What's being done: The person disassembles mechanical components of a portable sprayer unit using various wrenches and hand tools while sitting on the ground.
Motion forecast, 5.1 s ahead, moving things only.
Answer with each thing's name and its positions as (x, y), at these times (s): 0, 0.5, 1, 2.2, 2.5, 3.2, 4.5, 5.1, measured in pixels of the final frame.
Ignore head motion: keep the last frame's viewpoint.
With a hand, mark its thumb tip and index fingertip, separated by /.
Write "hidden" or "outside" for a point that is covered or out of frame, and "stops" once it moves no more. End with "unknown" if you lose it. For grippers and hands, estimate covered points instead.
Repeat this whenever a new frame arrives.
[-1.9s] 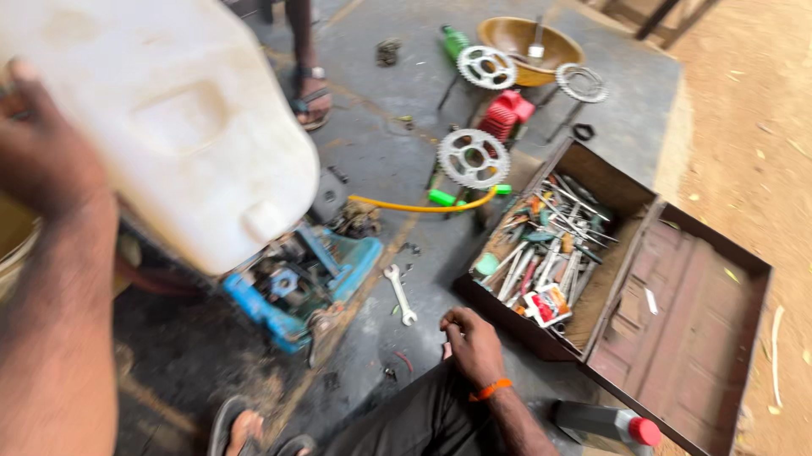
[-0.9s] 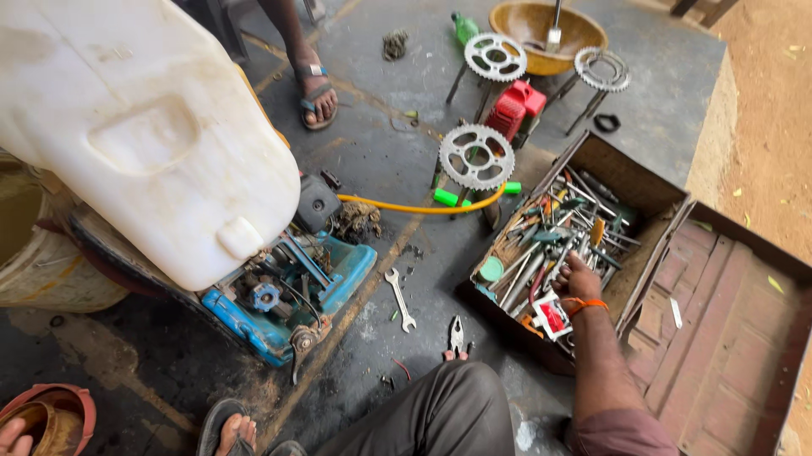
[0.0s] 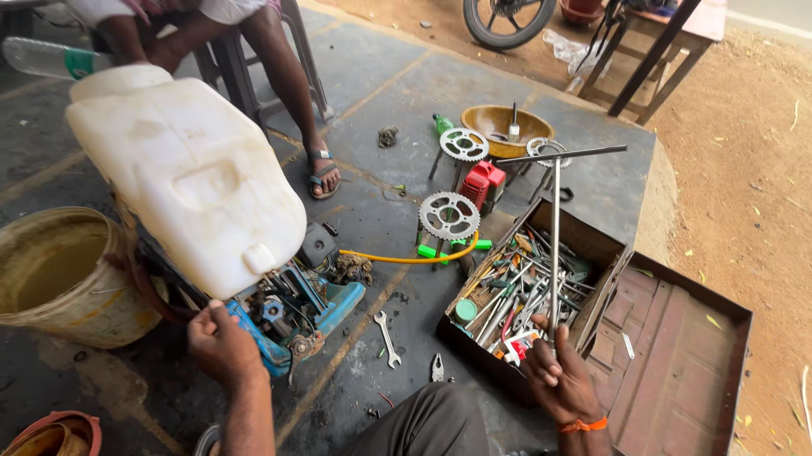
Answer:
steel T-handle socket wrench: (556, 241) (498, 357) (404, 350) stops
steel T-handle socket wrench: hidden hidden hidden hidden hidden hidden (360, 374) (348, 354)
left hand: (213, 302)/(218, 306) (291, 300)/(294, 310) (339, 333)/(376, 335) unknown
right hand: (566, 330)/(533, 320) (539, 309)/(525, 297) (521, 304)/(512, 328) (487, 310)/(488, 305) (509, 304)/(513, 301) (488, 304)/(482, 309) (373, 363)/(370, 359) (351, 358)/(340, 356)

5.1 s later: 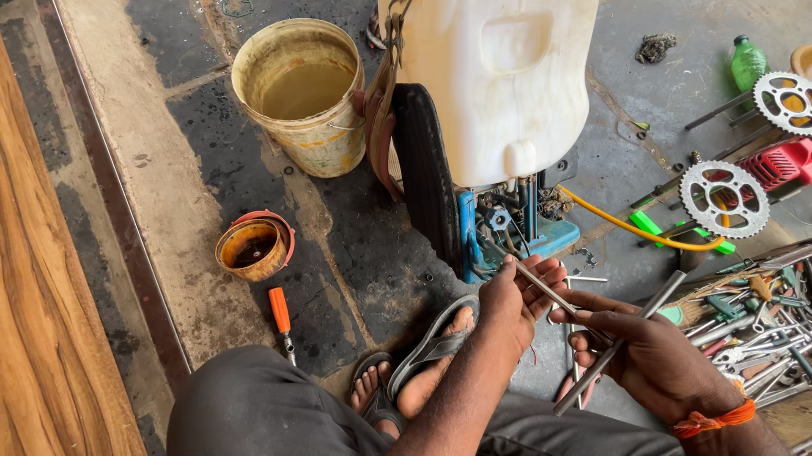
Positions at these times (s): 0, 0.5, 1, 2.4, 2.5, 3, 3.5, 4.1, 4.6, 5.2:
steel T-handle socket wrench: (561, 301) (553, 305) (535, 278) (568, 300) (565, 297) (566, 299) (563, 299) (565, 293) (565, 288) (581, 306)
left hand: (503, 262)/(536, 264) (503, 258)/(542, 261) (542, 260)/(574, 274) (551, 269)/(584, 281) (550, 268)/(584, 278) (546, 269)/(583, 282) (547, 271)/(583, 284) (535, 259)/(573, 270) (531, 254)/(565, 263) (559, 272)/(591, 284)
right hand: (586, 315)/(558, 301) (576, 292)/(559, 296) (570, 322)/(561, 297) (639, 398)/(621, 366) (608, 424)/(582, 390) (654, 377)/(629, 347) (681, 379)/(679, 363) (664, 384)/(640, 359) (659, 382)/(642, 324) (637, 349)/(618, 328)

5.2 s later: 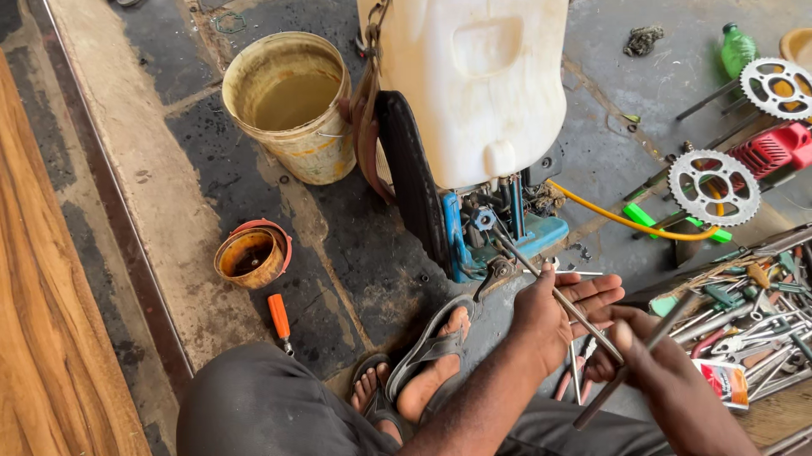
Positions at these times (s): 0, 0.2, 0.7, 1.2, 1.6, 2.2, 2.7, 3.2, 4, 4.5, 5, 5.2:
steel T-handle socket wrench: (565, 301) (562, 289) (566, 288) (560, 281) (563, 288) (561, 282) (560, 281) (555, 286) (560, 290) (554, 292) (554, 294) (555, 300)
left hand: (543, 269)/(574, 280) (536, 260)/(564, 274) (535, 252)/(564, 266) (542, 253)/(575, 262) (549, 257)/(578, 266) (554, 256)/(584, 265) (549, 257)/(577, 266) (546, 259)/(576, 269) (543, 265)/(576, 276) (540, 262)/(572, 273) stops
right hand: (618, 343)/(602, 323) (614, 313)/(588, 312) (610, 313)/(578, 296) (586, 299)/(598, 320) (677, 301)/(700, 279) (600, 408)/(574, 358) (624, 384)/(625, 357) (607, 420)/(567, 370) (633, 371)/(626, 340) (617, 394)/(606, 357) (653, 369)/(685, 326) (625, 419)/(606, 369)

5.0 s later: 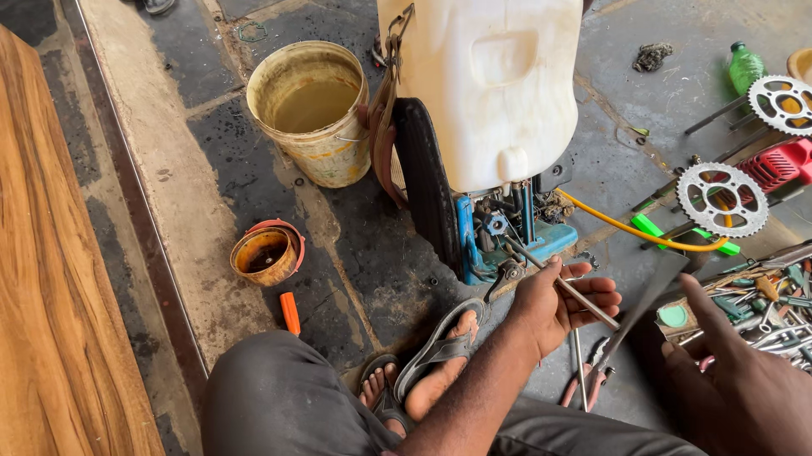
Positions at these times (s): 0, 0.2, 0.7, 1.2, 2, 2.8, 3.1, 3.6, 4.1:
steel T-handle socket wrench: (567, 288) (568, 293) (566, 299) (589, 322) (576, 320) (547, 319) stops
left hand: (552, 259)/(584, 270) (549, 260)/(582, 270) (548, 262)/(582, 272) (586, 301)/(618, 318) (582, 366)/(534, 360) (475, 379)/(456, 327) (485, 374)/(468, 318) (500, 253)/(511, 236) (463, 231)/(465, 231)
right hand: (666, 363)/(699, 321) (637, 412)/(618, 363) (606, 392)/(624, 315) (771, 401)/(754, 383) (558, 327)/(561, 329) (508, 223)/(507, 223) (503, 228)/(512, 226) (526, 242)/(510, 244) (519, 240)/(537, 232)

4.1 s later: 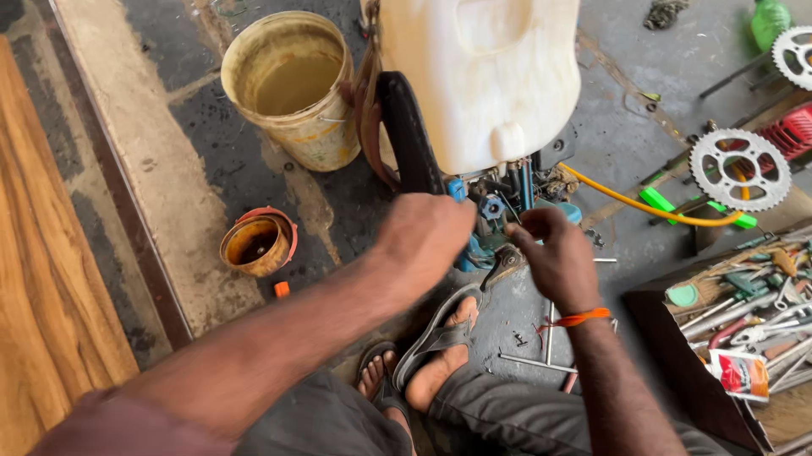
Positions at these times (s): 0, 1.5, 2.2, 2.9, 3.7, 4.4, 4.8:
left hand: (452, 227)/(454, 227) (387, 321)/(398, 238) (390, 335)/(400, 246) (378, 270)/(394, 247) (479, 238)/(473, 230) (473, 246)/(464, 242) (476, 245)/(464, 236)
right hand: (513, 233)/(532, 223) (485, 218)/(508, 224) (479, 223)/(500, 231) (486, 220)/(503, 226) (504, 172)/(483, 191) (482, 179)/(464, 195) (489, 175)/(470, 186)

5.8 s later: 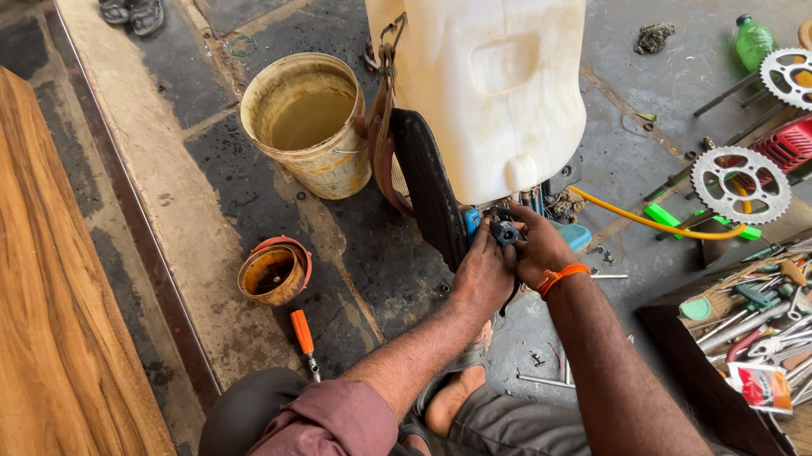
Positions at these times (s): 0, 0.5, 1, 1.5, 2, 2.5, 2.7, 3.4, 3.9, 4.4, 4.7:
left hand: (493, 277)/(487, 269) (497, 278)/(491, 267) (496, 270)/(489, 261) (497, 266)/(487, 261) (498, 262)/(494, 256) (495, 264)/(490, 252) (495, 263)/(488, 260) (500, 258)/(494, 256) (499, 260)/(491, 253) stops
right hand: (519, 203)/(506, 223) (513, 198)/(498, 215) (506, 201)/(493, 220) (507, 200)/(486, 221) (513, 204)/(488, 219) (507, 201)/(481, 218) (506, 200)/(484, 224) (506, 207)/(482, 220) (510, 205)/(489, 223) (512, 207)/(489, 218) (504, 209)/(480, 229)

